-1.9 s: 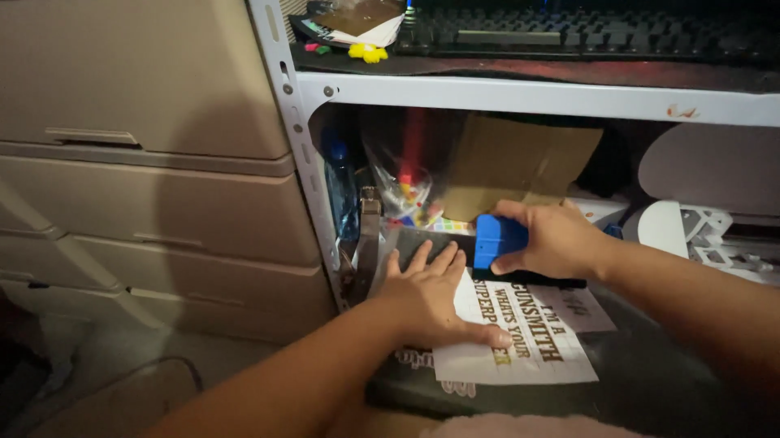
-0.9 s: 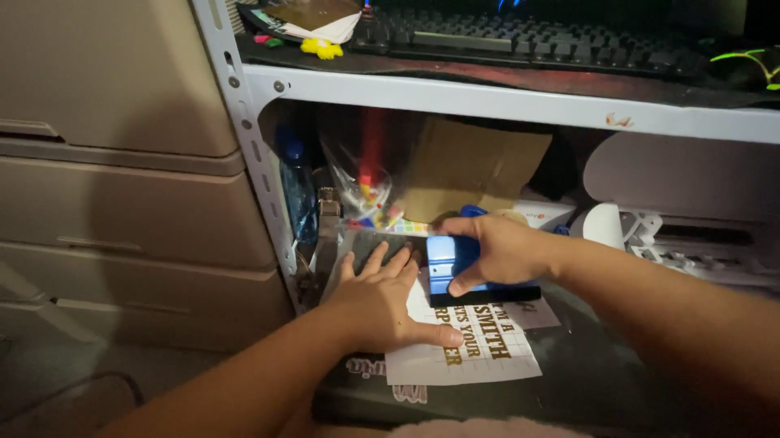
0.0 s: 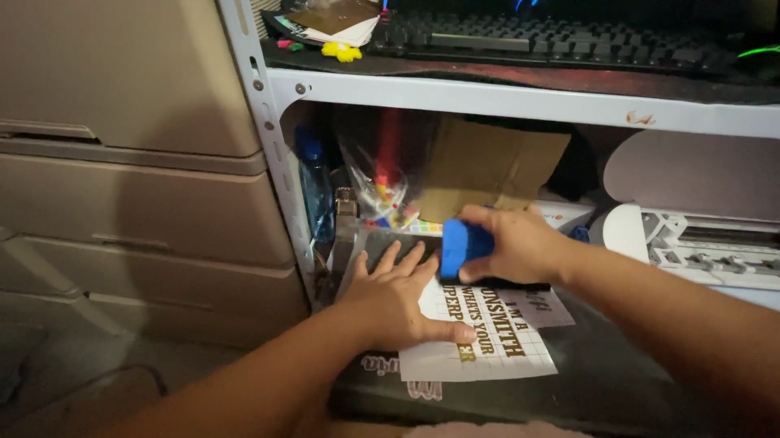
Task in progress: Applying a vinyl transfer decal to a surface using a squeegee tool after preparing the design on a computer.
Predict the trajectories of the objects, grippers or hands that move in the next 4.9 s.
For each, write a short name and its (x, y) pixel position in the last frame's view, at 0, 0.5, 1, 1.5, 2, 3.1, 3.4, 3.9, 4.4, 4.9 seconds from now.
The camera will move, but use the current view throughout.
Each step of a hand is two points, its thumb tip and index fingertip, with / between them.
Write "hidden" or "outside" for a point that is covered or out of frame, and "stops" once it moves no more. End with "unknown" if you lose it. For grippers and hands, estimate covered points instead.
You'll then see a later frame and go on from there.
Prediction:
blue squeegee with black edge: (485, 253) (492, 252) (500, 266) (507, 278) (505, 274) (522, 259) (514, 266) stops
right hand: (460, 283)/(451, 225) (468, 276)/(455, 217) (476, 287)/(458, 228) (478, 297)/(455, 237) (476, 298)/(462, 239) (497, 280)/(493, 224) (489, 289)/(482, 228) (492, 291)/(472, 227) stops

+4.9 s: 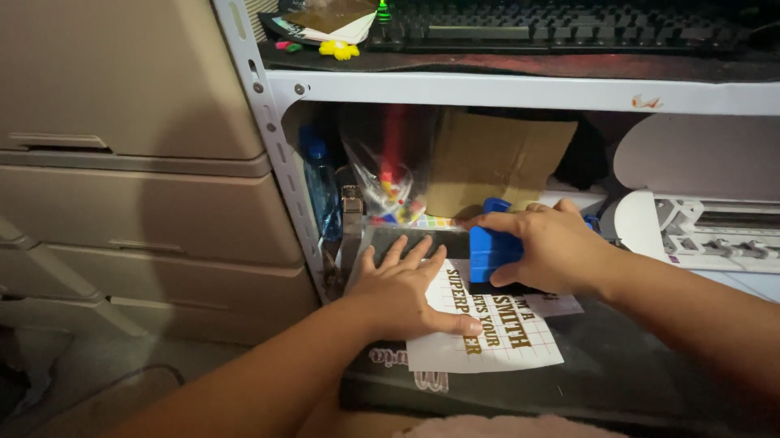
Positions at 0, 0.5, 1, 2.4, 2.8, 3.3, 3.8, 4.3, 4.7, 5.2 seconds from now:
blue squeegee with black edge: (516, 259) (523, 259) (514, 260) (528, 256) (535, 260) (549, 268) (557, 286) (544, 255) (511, 252) (497, 248)
left hand: (484, 329)/(440, 251) (484, 328)/(440, 252) (484, 329)/(439, 252) (484, 335)/(457, 263) (483, 336)/(458, 263) (482, 335)/(462, 257) (483, 336)/(463, 257) (489, 334)/(458, 261) (492, 344)/(450, 256) (488, 353)/(447, 250)
right hand: (496, 287)/(477, 225) (503, 282)/(483, 222) (496, 282)/(476, 225) (511, 286)/(490, 228) (518, 291)/(494, 231) (534, 295)/(496, 236) (547, 311)/(500, 256) (521, 283)/(505, 218) (492, 277)/(478, 221) (475, 273)/(463, 216)

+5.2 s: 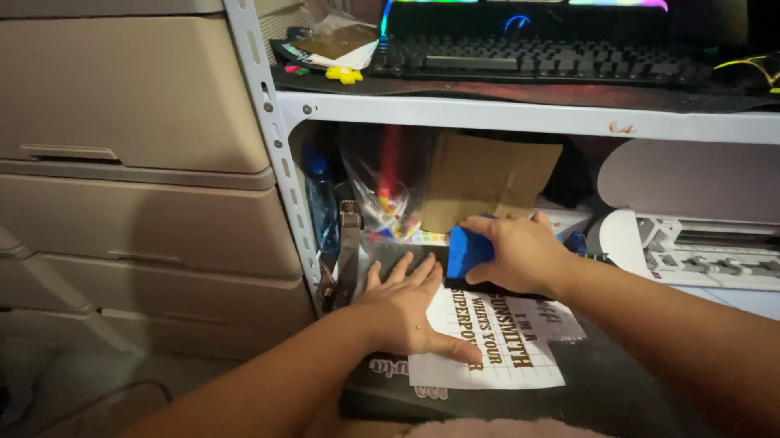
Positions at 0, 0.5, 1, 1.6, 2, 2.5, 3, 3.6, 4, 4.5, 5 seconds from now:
blue squeegee with black edge: (490, 262) (554, 320) outside (757, 338) (739, 344) (685, 345) (667, 346) (660, 344) (654, 343) stops
clear cutting mat with gold-lettered decal sheet: (496, 332) (496, 339) (506, 328) (492, 84) (486, 79) (492, 84) stops
left hand: (481, 357)/(443, 262) (464, 293)/(434, 251) (446, 266)/(444, 246) (418, 92)/(409, 86) (412, 101)/(405, 93) (412, 104)/(406, 100) stops
right hand: (469, 286)/(458, 231) (538, 347)/(522, 288) (773, 311)/(765, 304) (751, 287)/(745, 280) (729, 307)/(720, 292) (646, 338)/(657, 319) (635, 338)/(647, 338) (626, 332)/(651, 330) (624, 338)/(644, 340) (620, 339)/(643, 345) (621, 336)/(640, 339)

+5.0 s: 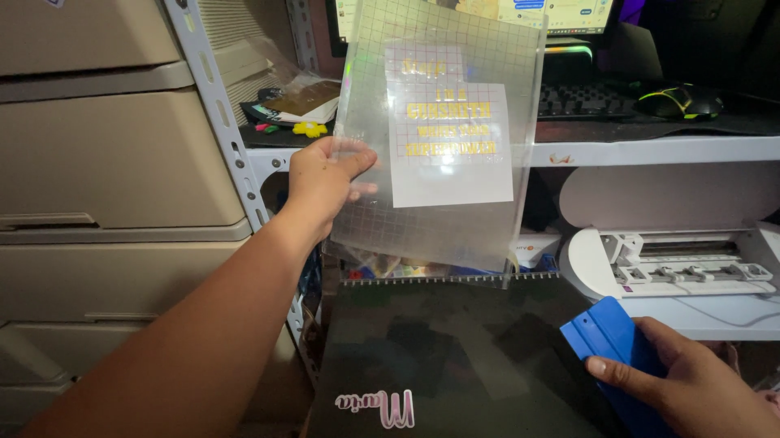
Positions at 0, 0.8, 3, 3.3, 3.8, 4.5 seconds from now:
blue squeegee with black edge: (618, 360) (605, 366) (735, 322) (595, 301) (564, 356) (561, 350)
clear cutting mat with gold-lettered decal sheet: (440, 136) (438, 139) (482, 374) (498, 349) (477, 305) (477, 305)
left hand: (374, 155)/(367, 152) (372, 155)/(365, 153) (422, 302)/(432, 269) (550, 355)/(509, 304) (571, 377)/(525, 312) (571, 378)/(519, 310)
right hand: (588, 356)/(609, 357) (584, 370)/(600, 353) (719, 304)/(714, 265) (614, 314)/(582, 297) (604, 399)/(558, 343) (592, 393)/(567, 349)

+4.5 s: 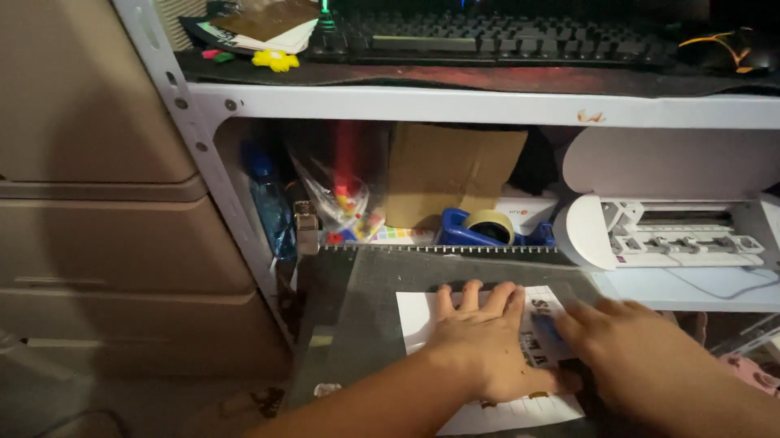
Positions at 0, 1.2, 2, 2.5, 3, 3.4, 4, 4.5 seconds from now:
blue squeegee with black edge: (556, 328) (589, 328) (577, 327) (579, 338) (537, 310) (591, 371) (591, 325) (593, 325)
left hand: (586, 382)/(518, 289) (518, 313)/(528, 308) (513, 316)/(520, 307) (494, 331)/(503, 312) (556, 362)/(520, 304) (581, 374)/(528, 300) (580, 385)/(519, 301) (580, 383)/(513, 298)
right hand: (585, 375)/(563, 329) (562, 318)/(570, 290) (548, 312)/(550, 285) (538, 318)/(538, 287) (556, 322)/(538, 285) (592, 377)/(561, 349) (557, 356)/(537, 323) (558, 364)/(538, 329)

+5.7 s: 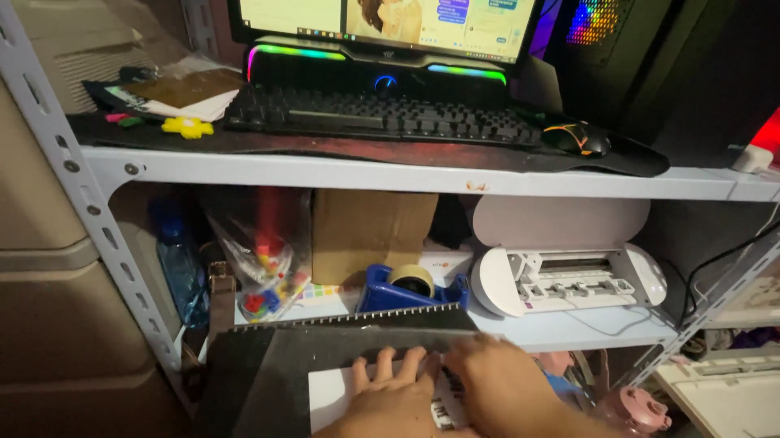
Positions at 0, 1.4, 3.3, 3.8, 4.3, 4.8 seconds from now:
left hand: (469, 431)/(432, 370) (435, 421)/(437, 379) unknown
right hand: (467, 387)/(458, 377) (441, 385)/(451, 373) unknown

